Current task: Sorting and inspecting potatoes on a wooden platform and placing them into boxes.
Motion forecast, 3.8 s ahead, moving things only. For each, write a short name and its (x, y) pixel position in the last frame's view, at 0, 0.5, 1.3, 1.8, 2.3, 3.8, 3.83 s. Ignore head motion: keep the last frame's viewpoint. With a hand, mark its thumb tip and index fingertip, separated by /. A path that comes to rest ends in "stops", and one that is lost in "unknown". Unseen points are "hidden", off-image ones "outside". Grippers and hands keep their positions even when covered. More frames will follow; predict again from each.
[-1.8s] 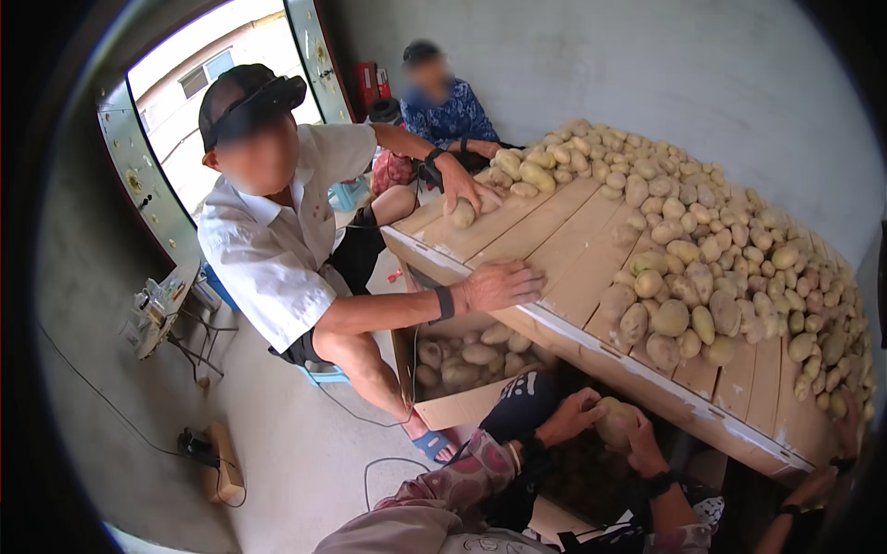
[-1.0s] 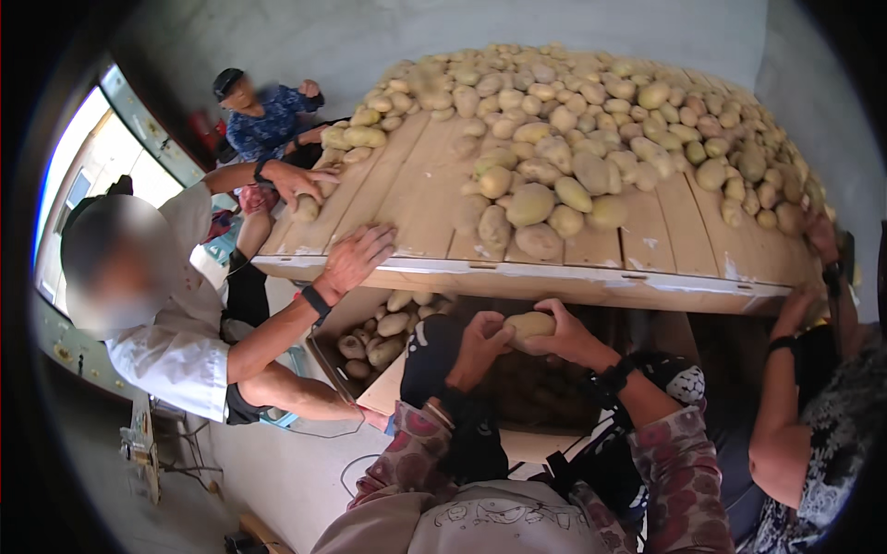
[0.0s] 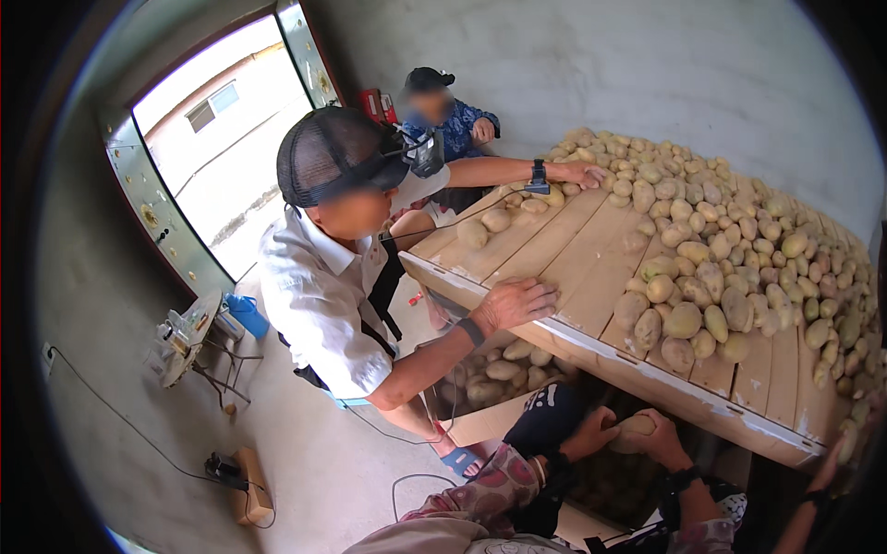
pale oval potato: (633, 432) (636, 438) (640, 456) hidden hidden hidden hidden
dusty oblong potato: (736, 309) (736, 309) (736, 309) (736, 309) (736, 309) (760, 357) (762, 362)
left hand: (619, 429)/(614, 419) (635, 463)/(633, 442) (632, 481)/(634, 470) (632, 472)/(626, 477) (636, 448)/(628, 443) (632, 382)/(617, 385) (633, 384)/(618, 386)
right hand: (627, 439)/(637, 418) (652, 407)/(640, 415) (654, 422)/(646, 424) (672, 426)/(665, 425) (656, 442)/(649, 449) (763, 356)/(775, 344) (761, 362)/(773, 350)

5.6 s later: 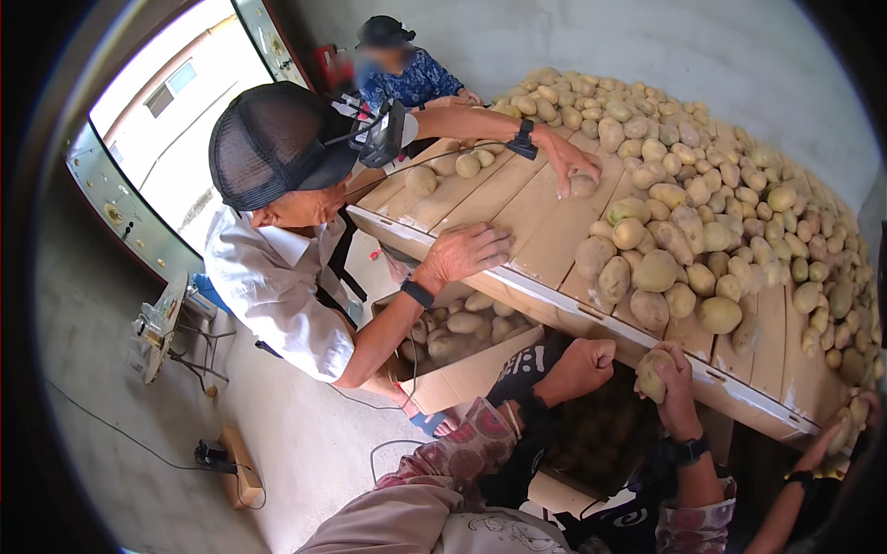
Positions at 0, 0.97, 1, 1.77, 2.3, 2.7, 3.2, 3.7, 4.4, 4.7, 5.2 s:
dusty oblong potato: (654, 374) (614, 387) (614, 390) (628, 406) (613, 400) hidden hidden hidden hidden hidden hidden
long grayish potato: (746, 332) (746, 332) (746, 332) (753, 332) (748, 322) (774, 362) (781, 354) (599, 385) (579, 399) hidden hidden
left hand: (608, 366)/(596, 362) (633, 365)/(628, 386) (634, 367)/(628, 388) (636, 404)/(637, 402) (632, 400)/(630, 400) (623, 391)/(635, 363) (609, 351)/(625, 336) (596, 348)/(604, 351) (568, 326)/(576, 331) (570, 329)/(579, 330) (584, 338)/(590, 339)
right hand: (659, 361)/(654, 350) (609, 378)/(609, 359) (608, 379)/(608, 362) (721, 337)/(743, 320) (746, 334)/(759, 311) (764, 356)/(779, 342) (792, 355)/(783, 338) (580, 394)/(607, 355) (570, 406)/(576, 398) (609, 379)/(613, 357) (704, 317)/(723, 289)

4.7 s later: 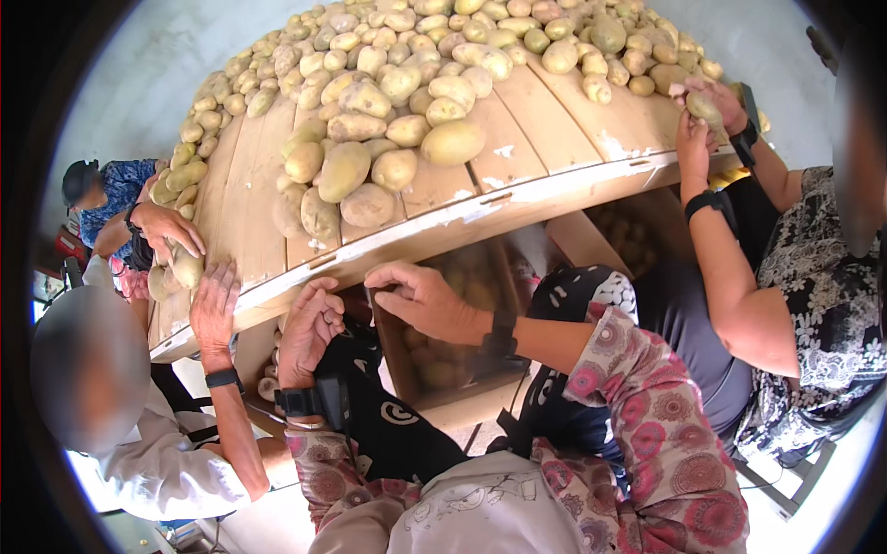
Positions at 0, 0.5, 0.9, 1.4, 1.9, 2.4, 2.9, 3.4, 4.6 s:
smooth yellow oval potato: (452, 141) (438, 141) (446, 146) (433, 163) (410, 224) (356, 295) (429, 355) (467, 314) (467, 314)
left hand: (317, 289)/(329, 281) (334, 285)/(343, 278) (329, 288)/(341, 281) (345, 278)/(355, 270) (372, 302)/(378, 275) (366, 301)/(372, 273) (378, 326)/(393, 293) (353, 278)/(362, 264) (333, 273)/(337, 263)
right hand: (384, 297)/(373, 275) (435, 157)/(433, 118) (437, 149)/(452, 130) (425, 193)/(432, 145) (401, 247)/(406, 196) (412, 163)/(405, 118) (430, 150)/(434, 133) (429, 146)/(432, 133) (440, 148)/(433, 155)

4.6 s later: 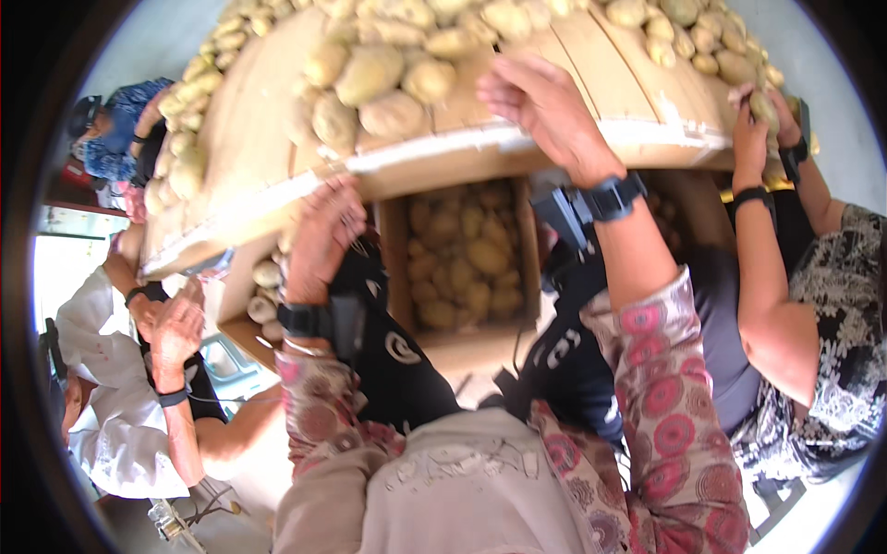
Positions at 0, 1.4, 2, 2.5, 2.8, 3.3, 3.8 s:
large greenish-yellow potato: (369, 75) (367, 82) (538, 43) (452, 266) hidden hidden hidden
left hand: (344, 191)/(350, 180) (393, 133)/(345, 74) (398, 126)/(374, 90) (399, 135)/(375, 88) (396, 128)/(372, 87) (393, 144)/(379, 91) (401, 139)/(382, 93)
right hand: (496, 64)/(485, 71) (368, 112)/(364, 53) outside (425, 257)/(418, 239) (418, 232)/(416, 231) (595, 42)/(593, 64) (533, 37)/(518, 43)

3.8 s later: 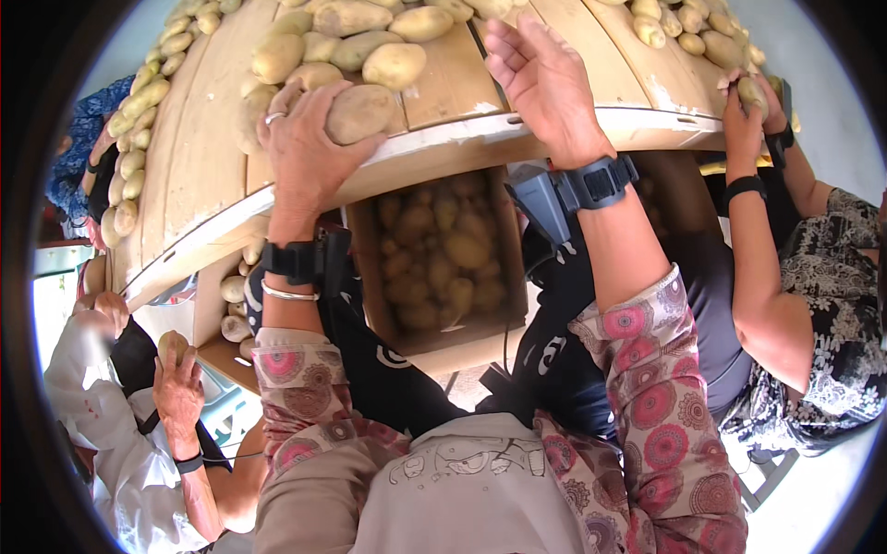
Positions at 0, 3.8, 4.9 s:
right hand: (530, 18)/(511, 23) (402, 294)/(396, 289) (395, 308)/(388, 303)

